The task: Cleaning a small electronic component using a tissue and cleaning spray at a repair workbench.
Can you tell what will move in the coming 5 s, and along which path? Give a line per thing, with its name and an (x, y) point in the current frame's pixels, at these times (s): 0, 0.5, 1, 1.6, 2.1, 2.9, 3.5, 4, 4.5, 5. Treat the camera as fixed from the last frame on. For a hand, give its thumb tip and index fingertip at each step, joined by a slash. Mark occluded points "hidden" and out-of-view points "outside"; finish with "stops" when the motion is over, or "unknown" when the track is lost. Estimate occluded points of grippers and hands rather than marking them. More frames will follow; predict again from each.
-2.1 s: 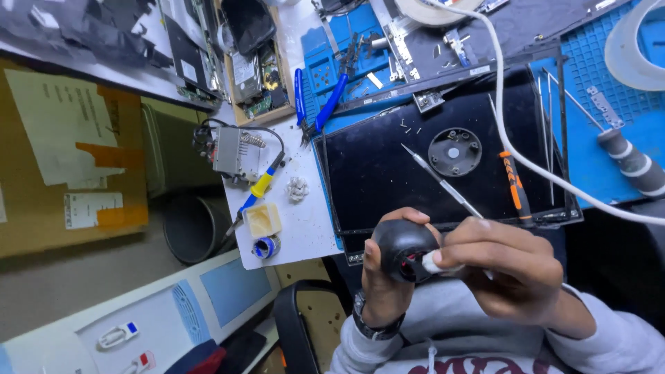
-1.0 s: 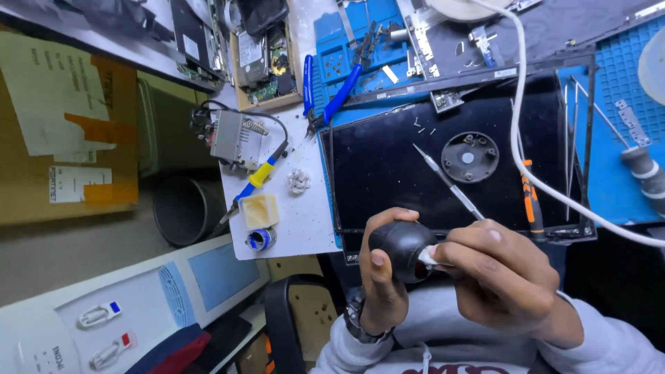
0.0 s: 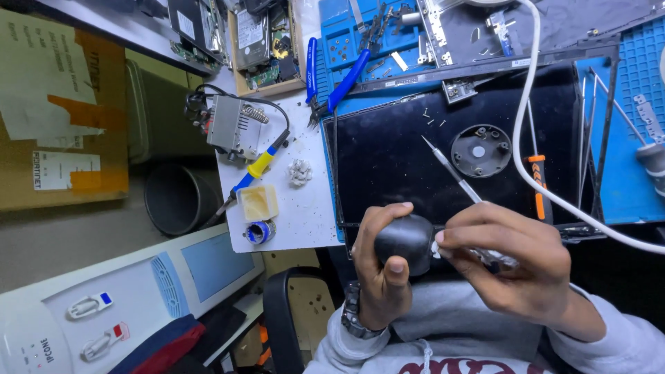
small round black speaker housing: (405, 244) (407, 240) (404, 246) (412, 242) (416, 252) (422, 265) (399, 267) (403, 256) (393, 221) (389, 203)
twisted white tissue: (439, 248) (434, 248) (460, 242) (441, 241) (452, 253) (487, 256) (472, 272) (472, 260) (473, 250) (458, 240)
left hand: (394, 261)/(409, 212) (390, 252)/(414, 210) (402, 275)/(398, 217) (418, 273)/(407, 211) (440, 298)/(409, 226) (425, 291)/(446, 293) (425, 311)/(383, 276) (409, 305)/(381, 238) (422, 240)/(378, 209) (402, 235)/(370, 199)
right hand: (441, 247)/(440, 242) (451, 248)/(444, 241) (442, 251)/(445, 230) (458, 242)/(445, 237) (448, 269)/(454, 255) (455, 259)/(450, 255) (467, 277)/(454, 270) (470, 266)/(461, 252) (466, 258)/(458, 243) (436, 252)/(446, 212)

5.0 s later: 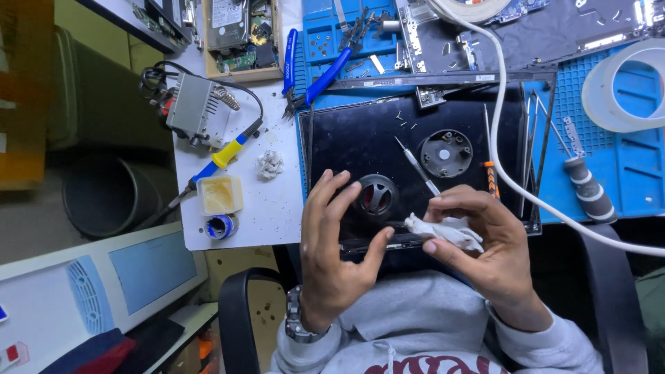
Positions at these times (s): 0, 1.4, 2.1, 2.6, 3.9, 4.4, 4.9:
twisted white tissue: (445, 232) (417, 245) (425, 252) (430, 258) (436, 288) (438, 311) (417, 317)
left hand: (390, 227)/(363, 189) (419, 251)/(402, 236) (428, 260)/(418, 245) (427, 263)/(420, 250) (435, 281)/(413, 292) (446, 307)/(426, 298) (427, 317)/(404, 293)
right hand: (423, 243)/(434, 204) (438, 249)/(434, 233) (439, 247)/(434, 238) (447, 253)/(459, 246) (447, 292)/(445, 282) (441, 307)/(454, 285) (436, 327)/(420, 300)

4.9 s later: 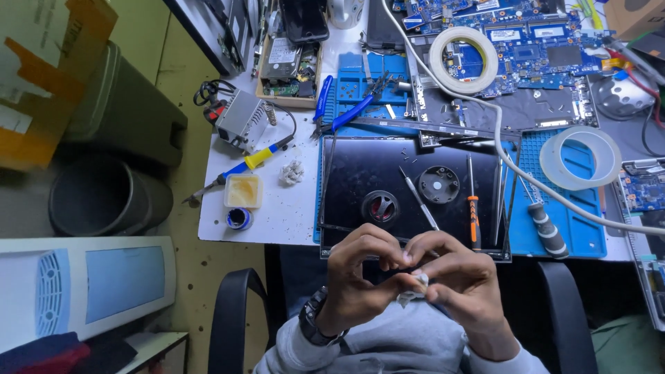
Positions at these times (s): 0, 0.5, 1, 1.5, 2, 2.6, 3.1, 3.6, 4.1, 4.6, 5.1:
twisted white tissue: (415, 286) (417, 274) (401, 279) (364, 266) (379, 211) (406, 206) (399, 207) (406, 202) (414, 197) (406, 208) (399, 218)
left hand: (424, 282)/(406, 264) (414, 260)/(412, 258) (404, 274)/(391, 259) (401, 245)/(361, 201) (390, 238)/(362, 192) (391, 234)/(364, 190) (391, 233)/(365, 190) (391, 229)/(368, 193) (392, 229)/(373, 194) (390, 230)/(374, 194) (381, 223)/(378, 208)
right hand: (429, 295)/(416, 277) (426, 271)/(419, 264) (413, 288)/(399, 273) (370, 262)/(373, 252) (393, 214)/(379, 205) (403, 207)/(411, 209) (396, 209)/(403, 208) (402, 211)/(394, 206) (395, 209)/(402, 206) (414, 211)/(398, 199) (419, 216)/(407, 215)

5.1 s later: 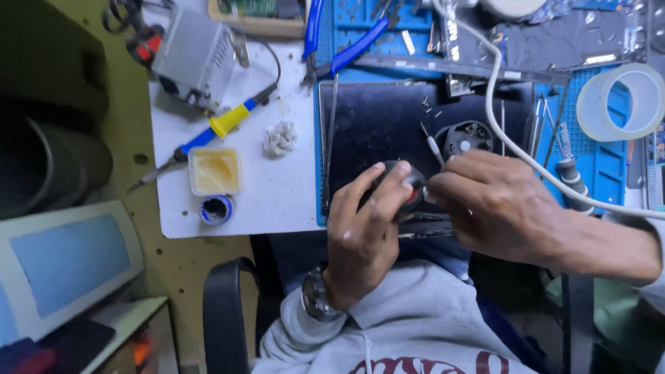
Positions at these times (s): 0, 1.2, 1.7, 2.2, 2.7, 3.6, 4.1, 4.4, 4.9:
small round black speaker housing: (405, 190) (458, 230) (487, 234) (499, 249) (493, 239) (482, 236) (486, 251) (503, 254) (486, 251)
twisted white tissue: (425, 193) (501, 228) (553, 236) (538, 243) (516, 223) (498, 218) (528, 246) (496, 235) (521, 244)
left hand: (402, 200)/(408, 188) (465, 265)/(451, 200) (495, 281)/(474, 209) (514, 292)/(501, 214) (505, 284)/(493, 207) (486, 267)/(496, 220) (494, 291)/(490, 223) (497, 290)/(519, 247) (502, 301)/(478, 213)
right hand: (452, 190)/(436, 190) (521, 237)/(503, 231) (534, 246)/(534, 231) (559, 256)/(536, 238) (516, 229)/(517, 208) (492, 221)/(486, 224) (541, 249)/(529, 238) (500, 237)/(491, 246) (527, 255)/(526, 234)

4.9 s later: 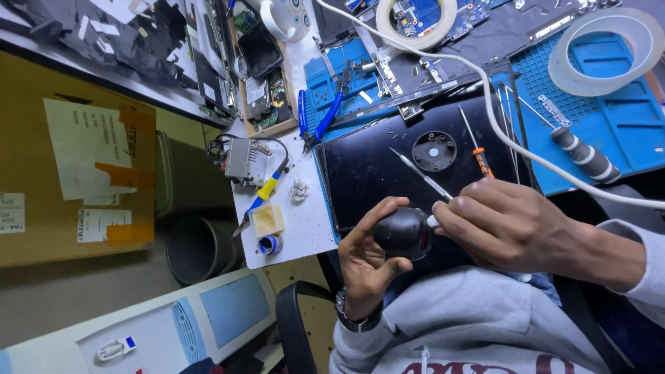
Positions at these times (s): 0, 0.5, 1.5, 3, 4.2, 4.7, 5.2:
small round black speaker housing: (403, 233) (416, 237) (413, 243) (390, 226) (399, 227) stops
twisted white tissue: (433, 221) hidden hidden (439, 219) hidden hidden (447, 218)
left hand: (408, 266)/(395, 206) (434, 263)/(410, 227) (431, 267)/(407, 226) (378, 253)/(383, 202) (403, 260)/(391, 204) (408, 261)/(393, 204) (387, 243)/(396, 196)
right hand: (440, 229)/(437, 213) (435, 221)/(461, 234) (438, 226)/(445, 234) (449, 228)/(461, 229) (438, 241)/(433, 225) (440, 245)/(437, 234) (460, 229)/(451, 215)

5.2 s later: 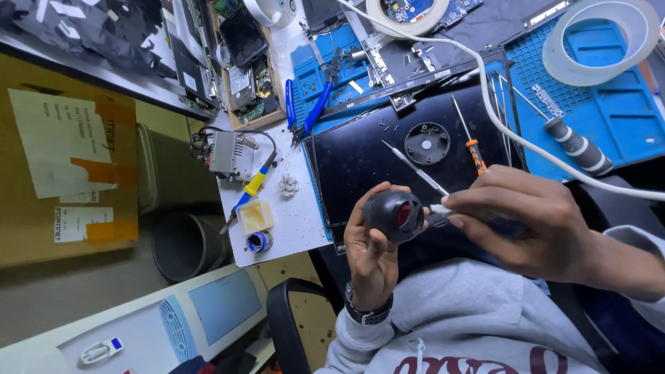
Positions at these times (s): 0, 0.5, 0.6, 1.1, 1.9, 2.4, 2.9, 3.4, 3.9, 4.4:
small round black speaker housing: (394, 216) (400, 218) (394, 215) (403, 212) (414, 207) (418, 230) (399, 219) (392, 224) (374, 216) (385, 218)
twisted white tissue: (439, 210) (435, 214) (430, 220) (434, 211) (438, 211) (440, 215) (426, 215) (426, 228) (420, 207) (422, 222)
left hand: (377, 237)/(386, 187) (396, 246)/(390, 193) (391, 244)/(386, 192) (403, 245)/(388, 192) (415, 244)/(393, 189) (406, 254)/(414, 203) (407, 251)/(373, 208) (416, 246)/(386, 203) (399, 235)/(359, 199) (406, 239)/(377, 198)
right hand: (452, 221)/(443, 206) (442, 229)/(439, 221) (440, 237)/(432, 228) (440, 214)/(437, 207) (446, 216)/(448, 209) (460, 214)/(455, 206) (443, 215)/(425, 202) (437, 226)/(422, 225) (439, 205)/(425, 204) (444, 216)/(422, 215)

